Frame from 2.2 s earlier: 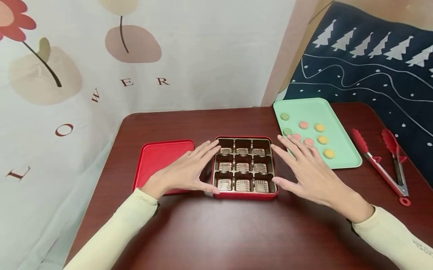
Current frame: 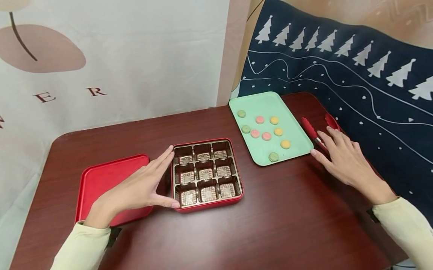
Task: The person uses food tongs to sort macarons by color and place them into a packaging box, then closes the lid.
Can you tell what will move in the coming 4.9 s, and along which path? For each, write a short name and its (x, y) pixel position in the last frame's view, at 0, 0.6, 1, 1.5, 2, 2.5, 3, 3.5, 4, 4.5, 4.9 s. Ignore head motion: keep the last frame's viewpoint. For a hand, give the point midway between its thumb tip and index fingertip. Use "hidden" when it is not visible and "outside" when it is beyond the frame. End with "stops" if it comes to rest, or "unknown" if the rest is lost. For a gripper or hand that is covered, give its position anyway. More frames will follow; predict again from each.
red food tongs: (323, 138) (323, 138) (323, 138) (332, 144) (331, 144) (331, 143) (335, 142) (340, 140) (339, 142) (331, 143) (320, 143)

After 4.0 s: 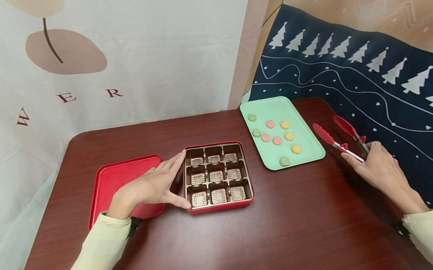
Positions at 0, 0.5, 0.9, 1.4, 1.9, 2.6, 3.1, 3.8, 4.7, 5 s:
red food tongs: (354, 148) (346, 148) (335, 148) (326, 149) (320, 148) (320, 147) (318, 145) (309, 142) (283, 148) (272, 154)
yellow macaron: (289, 137) (289, 137) (289, 137) (289, 137) (289, 137) (292, 135) (289, 131) (277, 128) (252, 133) (242, 139)
right hand: (353, 153) (342, 155) (332, 155) (322, 155) (319, 153) (319, 153) (317, 150) (307, 148) (287, 155) (277, 160)

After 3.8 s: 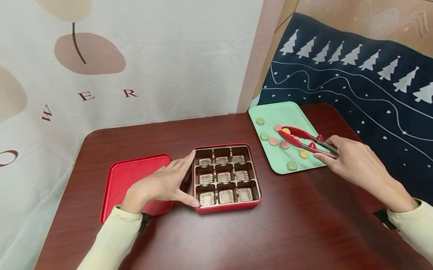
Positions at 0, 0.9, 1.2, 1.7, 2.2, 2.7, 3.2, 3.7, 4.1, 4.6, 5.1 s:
red food tongs: (318, 146) (294, 149) (284, 155) (278, 159) (275, 162) (278, 159) (291, 158) (301, 160) (309, 161) (319, 164) (330, 166)
yellow macaron: (286, 132) (261, 136) (250, 142) (245, 147) (242, 151) (239, 158) stops
right hand: (315, 152) (294, 159) (284, 163) (278, 167) (276, 170) (278, 166) (290, 164) (300, 166) (308, 168) (319, 171) (328, 174)

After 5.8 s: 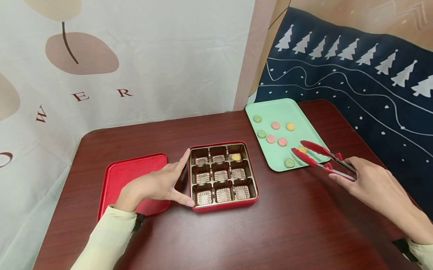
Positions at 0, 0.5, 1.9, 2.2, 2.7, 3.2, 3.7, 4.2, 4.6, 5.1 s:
red food tongs: (334, 165) (338, 168) (336, 163) (330, 159) (317, 153) (300, 149) (285, 150) (261, 154) (255, 160) (255, 162)
yellow macaron: (302, 150) (302, 150) (299, 145) (293, 141) (279, 135) (262, 133) (247, 135) (223, 144) (218, 151) (219, 156)
right hand: (333, 174) (337, 176) (332, 171) (328, 167) (315, 160) (299, 155) (284, 156) (262, 163) (256, 167) (255, 169)

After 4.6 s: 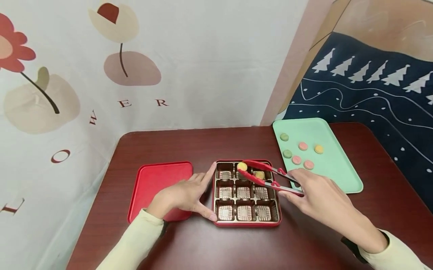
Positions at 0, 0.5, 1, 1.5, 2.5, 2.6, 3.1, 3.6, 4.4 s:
red food tongs: (279, 181) (279, 183) (280, 185) (294, 180) (327, 166) (332, 165) (345, 165) (350, 166) (352, 168)
right hand: (280, 189) (278, 190) (279, 189) (292, 184) (325, 171) (329, 171) (343, 172) (348, 173) (351, 174)

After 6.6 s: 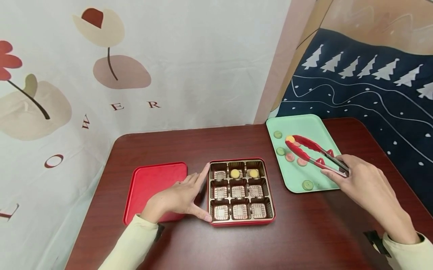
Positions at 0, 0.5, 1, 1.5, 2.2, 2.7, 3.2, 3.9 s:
red food tongs: (326, 160) (317, 162) (304, 167) (291, 172) (278, 174) (268, 177) (262, 179) (257, 180)
yellow macaron: (290, 140) (279, 141) (266, 147) (252, 154) (239, 159) (230, 163) (224, 166) (220, 168)
right hand: (324, 168) (315, 169) (303, 172) (289, 176) (275, 179) (267, 182) (261, 184) (255, 185)

